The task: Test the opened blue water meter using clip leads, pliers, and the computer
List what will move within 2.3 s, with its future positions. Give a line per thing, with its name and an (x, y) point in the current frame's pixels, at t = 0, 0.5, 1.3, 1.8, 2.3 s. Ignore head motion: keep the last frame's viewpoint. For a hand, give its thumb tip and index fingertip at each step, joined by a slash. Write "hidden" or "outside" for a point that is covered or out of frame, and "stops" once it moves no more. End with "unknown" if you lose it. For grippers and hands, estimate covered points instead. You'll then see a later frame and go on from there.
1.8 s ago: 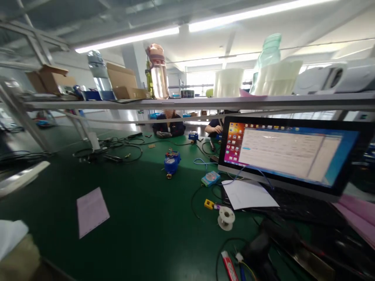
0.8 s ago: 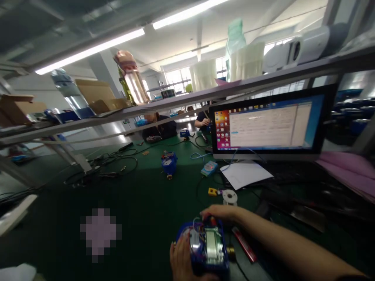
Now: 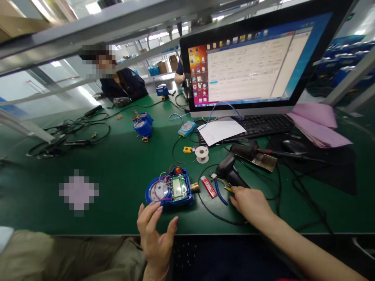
yellow and green clip leads: (231, 190) (222, 185) (177, 243) (197, 232) (195, 232)
left hand: (173, 216)/(160, 209) (212, 220)/(214, 211) (162, 211)/(160, 209) (177, 207)/(180, 203) (175, 205)/(179, 202)
right hand: (234, 196)/(234, 193) (226, 185)/(228, 190) (202, 243)/(193, 239) (228, 228)/(222, 227) (226, 227)/(222, 225)

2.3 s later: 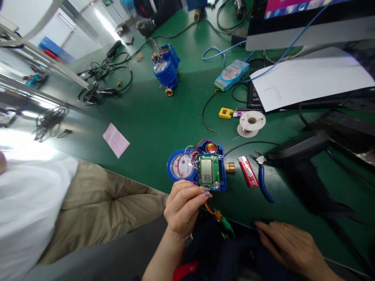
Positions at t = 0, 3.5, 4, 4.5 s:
right hand: (265, 230)/(258, 225) outside outside unknown

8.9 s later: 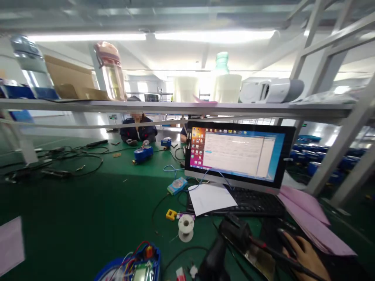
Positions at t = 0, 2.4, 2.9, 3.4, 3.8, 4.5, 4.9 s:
opened blue water meter: (132, 270) (132, 270) (132, 270) (132, 270) (132, 270) (132, 270) outside

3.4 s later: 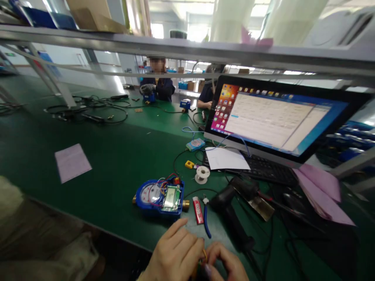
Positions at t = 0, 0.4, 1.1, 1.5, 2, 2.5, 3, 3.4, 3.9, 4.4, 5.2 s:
opened blue water meter: (161, 197) (161, 197) (161, 197) (163, 196) (162, 199) (158, 204) (148, 215) (150, 211) (152, 210) (153, 209) (154, 200)
yellow and green clip leads: (203, 261) outside (218, 248) (215, 251) (209, 239) (206, 215) (205, 225) stops
blue-handled cutting pliers: (206, 216) (206, 216) (206, 216) (206, 216) (206, 216) (206, 216) (214, 205) (210, 207) (208, 207) (222, 199) (185, 200)
left hand: (199, 248)/(206, 246) (194, 257)/(186, 258) (128, 172)/(128, 173) (147, 219)/(159, 174) (153, 218)/(155, 175) (147, 223)/(151, 182) (138, 228)/(142, 191) (138, 227)/(143, 191) (137, 228)/(143, 193) (136, 228)/(143, 192) (141, 213)/(149, 181)
right hand: (205, 266)/(205, 266) (201, 273)/outside (225, 236)/(223, 239) (220, 238)/(218, 241) (214, 231)/(213, 228) (212, 211)/(206, 206) (216, 226)/(219, 215) (206, 239)/(211, 203) (205, 234)/(212, 205) (230, 217)/(223, 208) (192, 203)/(184, 191)

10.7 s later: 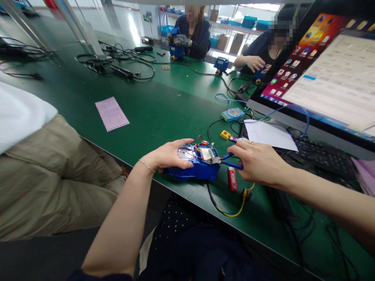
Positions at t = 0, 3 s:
opened blue water meter: (195, 162) (194, 170)
blue-handled cutting pliers: (228, 161) (268, 217)
left hand: (191, 166)/(193, 141) (184, 189)/(179, 150)
right hand: (239, 161)/(231, 155) (271, 222)/(273, 206)

